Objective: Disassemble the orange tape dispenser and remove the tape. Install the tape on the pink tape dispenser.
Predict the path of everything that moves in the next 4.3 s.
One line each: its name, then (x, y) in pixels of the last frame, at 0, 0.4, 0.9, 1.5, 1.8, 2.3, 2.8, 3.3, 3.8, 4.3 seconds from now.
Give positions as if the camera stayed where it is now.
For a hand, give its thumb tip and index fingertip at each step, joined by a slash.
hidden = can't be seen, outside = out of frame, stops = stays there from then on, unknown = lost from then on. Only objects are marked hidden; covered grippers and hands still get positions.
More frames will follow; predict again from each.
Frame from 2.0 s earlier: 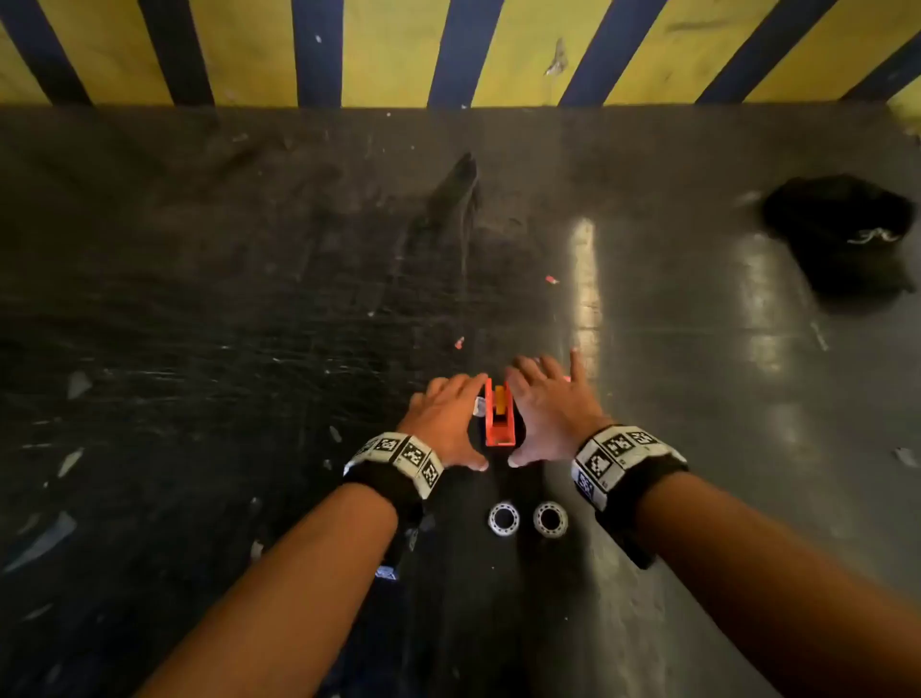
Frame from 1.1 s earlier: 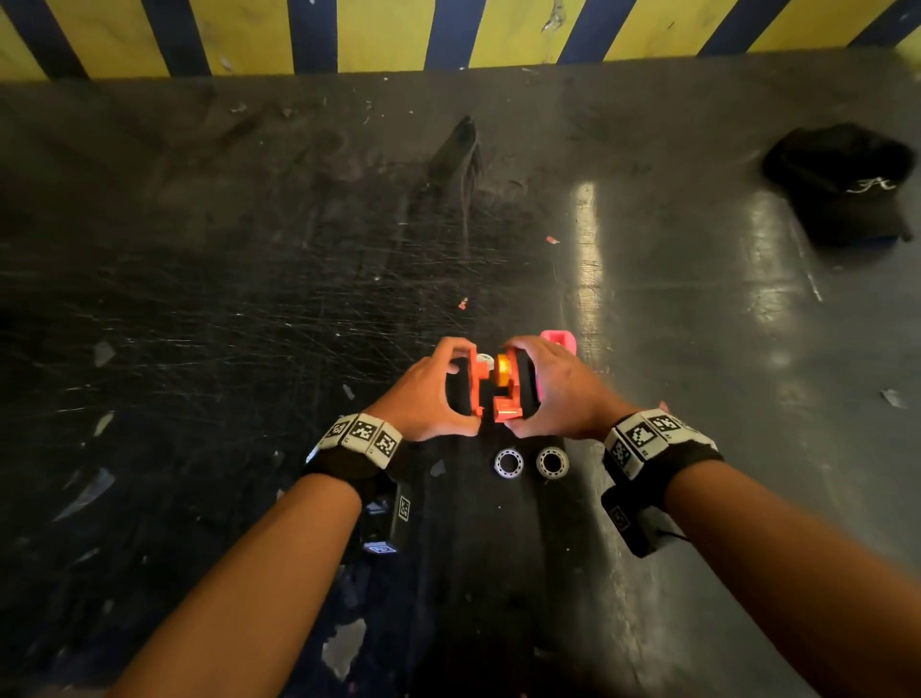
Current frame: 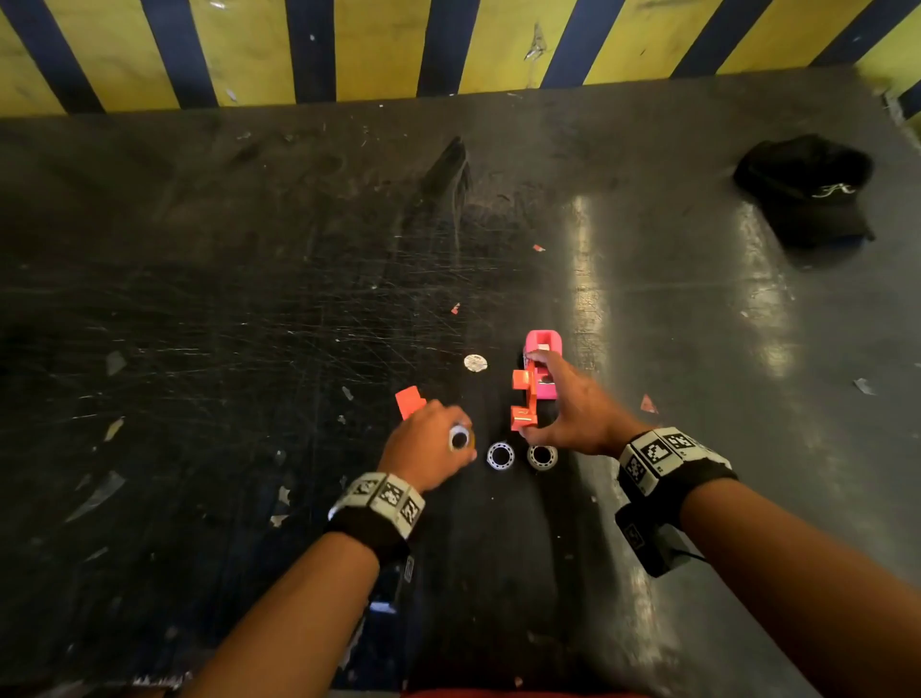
orange tape dispenser body: (527, 402) (544, 414) (548, 420) (523, 418) (528, 417) (520, 423) (520, 420) (526, 422) (525, 416) (529, 414)
orange dispenser side cover: (410, 403) (410, 403) (410, 403) (410, 403) (410, 403) (417, 419) (490, 407) (496, 407) (507, 415) (512, 414)
yellowish tape roll: (459, 436) (457, 451) (455, 468) stops
clear tape roll: (501, 456) (502, 455) (513, 394) (514, 390) (519, 388) (513, 397) (514, 390) (521, 393) stops
left hand: (474, 453)/(467, 424) (521, 459)/(488, 432) (518, 412)/(513, 382) (516, 413)/(513, 369) (480, 390)/(469, 356) (430, 451)/(409, 381) (493, 447)/(487, 368) (501, 448)/(497, 366) (512, 440)/(511, 377) (519, 442)/(512, 383)
right hand: (521, 435)/(528, 356) (536, 450)/(544, 368) (542, 454)/(547, 370) (524, 459)/(519, 366) (521, 454)/(523, 373) (515, 460)/(518, 384) (516, 455)/(518, 378) (523, 455)/(524, 380) (522, 443)/(523, 384) (519, 448)/(524, 387)

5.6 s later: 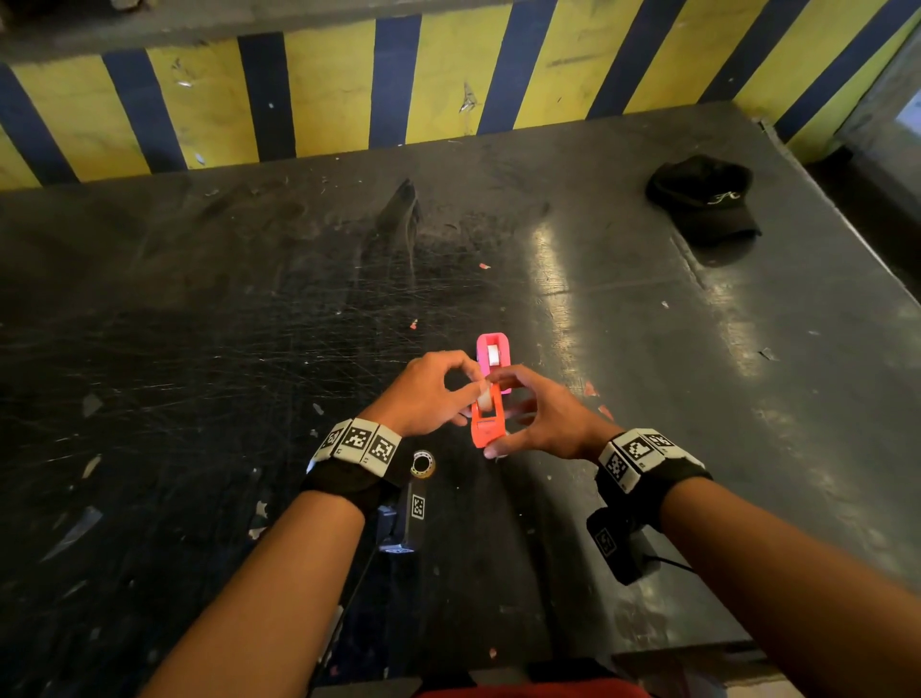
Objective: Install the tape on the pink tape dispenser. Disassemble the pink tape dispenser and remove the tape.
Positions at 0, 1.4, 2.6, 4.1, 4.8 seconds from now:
orange tape dispenser body: (494, 419) (481, 413) (447, 353) (449, 341) (449, 341)
orange dispenser side cover: (476, 419) (466, 410) (435, 357) (437, 345) (437, 345)
clear tape roll: (485, 399) (475, 396) (444, 361) hidden hidden
white tape roll: (494, 354) (494, 354) (494, 354) (451, 361) (459, 370)
left hand: (484, 388)/(483, 385) (485, 429)/(474, 369) (447, 400)/(443, 330) (451, 377)/(451, 345) (459, 389)/(460, 359)
right hand: (488, 455)/(487, 383) (479, 448)/(479, 380) (501, 401)/(495, 330) (485, 401)/(488, 328) (472, 374)/(470, 372)

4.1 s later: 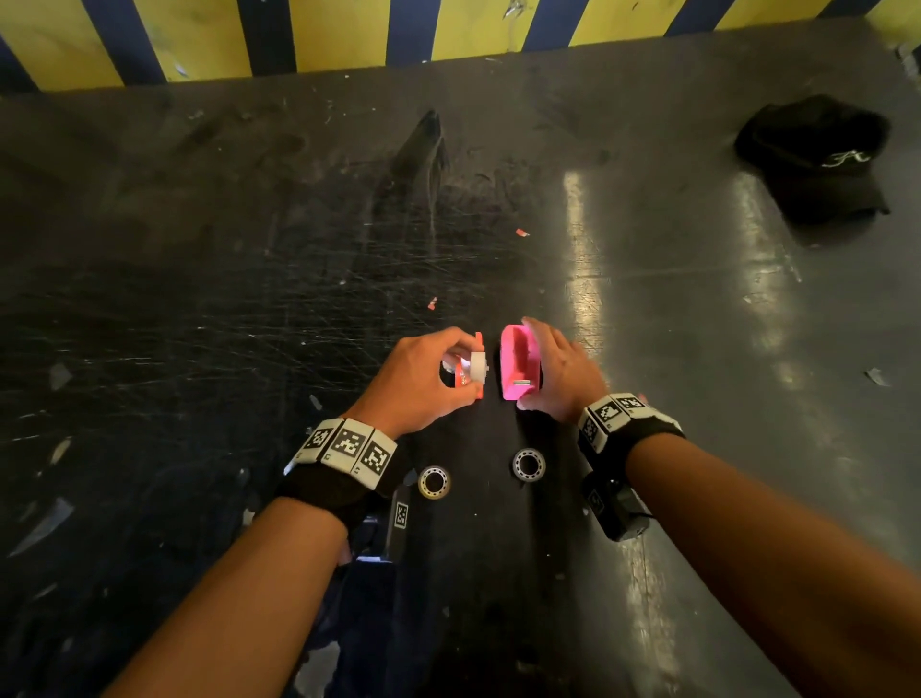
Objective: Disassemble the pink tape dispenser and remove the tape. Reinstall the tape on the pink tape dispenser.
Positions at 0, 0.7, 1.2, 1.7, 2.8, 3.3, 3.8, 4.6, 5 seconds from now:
clear tape roll: (528, 465) (528, 465) (528, 465) (534, 463) (518, 419) (511, 411) (512, 360) (525, 357) (521, 373)
pink tape dispenser: (520, 361) (521, 363) (521, 363) (521, 363) (521, 363) (521, 363) (522, 362) (527, 373) (526, 389)
white tape roll: (478, 367) (488, 383) (482, 466) hidden (484, 481) stops
small clear plastic spindle: (486, 368) (501, 385) (530, 412) (561, 442) (534, 416) (528, 410) hidden hidden hidden
left hand: (477, 393)/(480, 352) (487, 412)/(491, 373) (487, 484)/(483, 455) (549, 485)/(534, 439) (514, 422)/(518, 394) (510, 419)/(513, 392) (507, 372)/(512, 346) (524, 367)/(530, 336) (521, 388)/(525, 357)
right hand: (514, 411)/(524, 320) (504, 391)/(501, 389) (540, 415)/(543, 416) (572, 442)/(574, 446) (537, 416)/(536, 421) (533, 407)/(533, 407) (523, 418)/(527, 319) (529, 422)/(530, 326) (528, 439)/(527, 339)

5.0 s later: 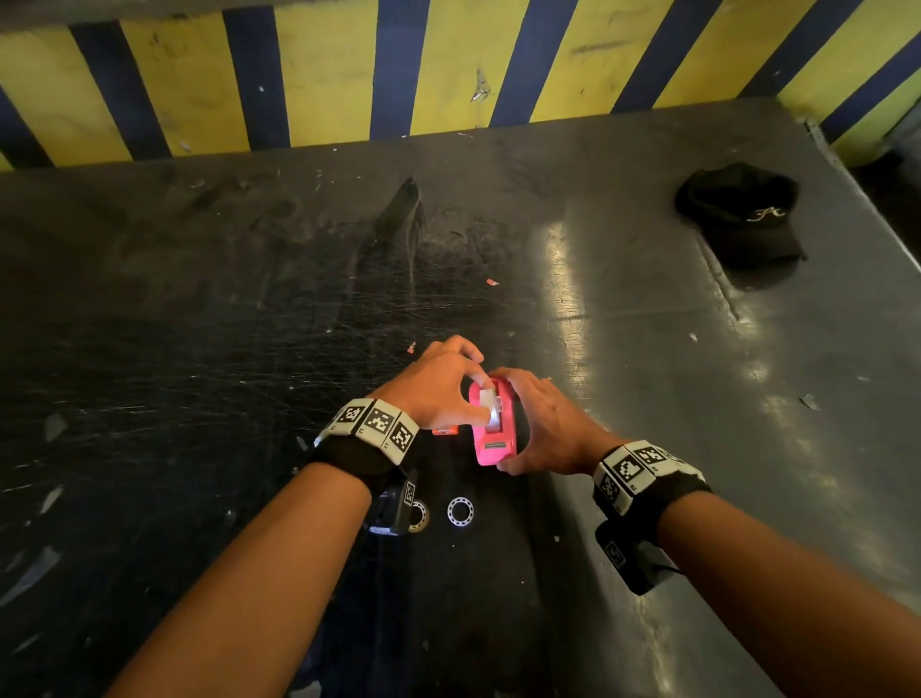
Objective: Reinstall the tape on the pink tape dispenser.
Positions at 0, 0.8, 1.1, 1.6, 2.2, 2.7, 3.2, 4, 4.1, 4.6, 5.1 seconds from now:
pink tape dispenser: (494, 422) (493, 432) (493, 430) (490, 431) (489, 433) (492, 428) (491, 429) (494, 433) (494, 434) (501, 419) (494, 402)
left hand: (487, 420)/(491, 393) (496, 433)/(489, 402) (491, 433)/(488, 410) (487, 433)/(489, 403) (489, 433)/(489, 408) (495, 427)/(494, 405) (491, 443)/(494, 402) (492, 452)/(495, 444) (493, 462)/(494, 450) (446, 439)/(471, 445) (419, 525)/(422, 467)
right hand: (497, 468)/(494, 376) (495, 479)/(491, 380) (495, 476)/(504, 399) (492, 475)/(498, 410) (491, 479)/(498, 411) (493, 474)/(503, 402) (492, 474)/(495, 398) (491, 476)/(496, 403) (489, 475)/(496, 404) (504, 467)/(501, 383) (496, 446)/(499, 360)

